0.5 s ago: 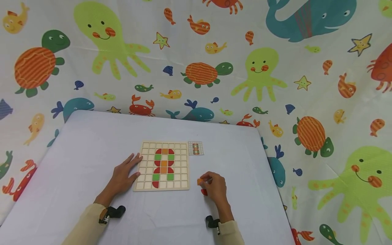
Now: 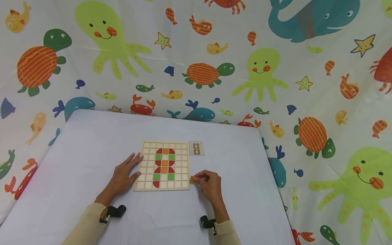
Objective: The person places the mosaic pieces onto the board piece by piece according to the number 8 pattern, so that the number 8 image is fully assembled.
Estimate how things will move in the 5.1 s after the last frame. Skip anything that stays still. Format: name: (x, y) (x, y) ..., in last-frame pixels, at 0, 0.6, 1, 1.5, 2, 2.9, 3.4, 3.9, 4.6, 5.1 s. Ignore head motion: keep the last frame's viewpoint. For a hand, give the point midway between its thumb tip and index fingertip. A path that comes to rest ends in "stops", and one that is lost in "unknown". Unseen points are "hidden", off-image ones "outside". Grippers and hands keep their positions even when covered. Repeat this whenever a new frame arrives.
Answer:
orange square mosaic piece: (192, 180) (174, 181) (165, 184) stops
red quarter-circle mosaic piece: (205, 192) (205, 192) (205, 192) (205, 192) (205, 192) (205, 192) (202, 193) (197, 191) (183, 186) (175, 181)
right hand: (190, 178) (172, 180) (162, 183) (161, 183) (164, 181) (203, 192) (199, 195) (193, 194) (177, 186) (171, 182)

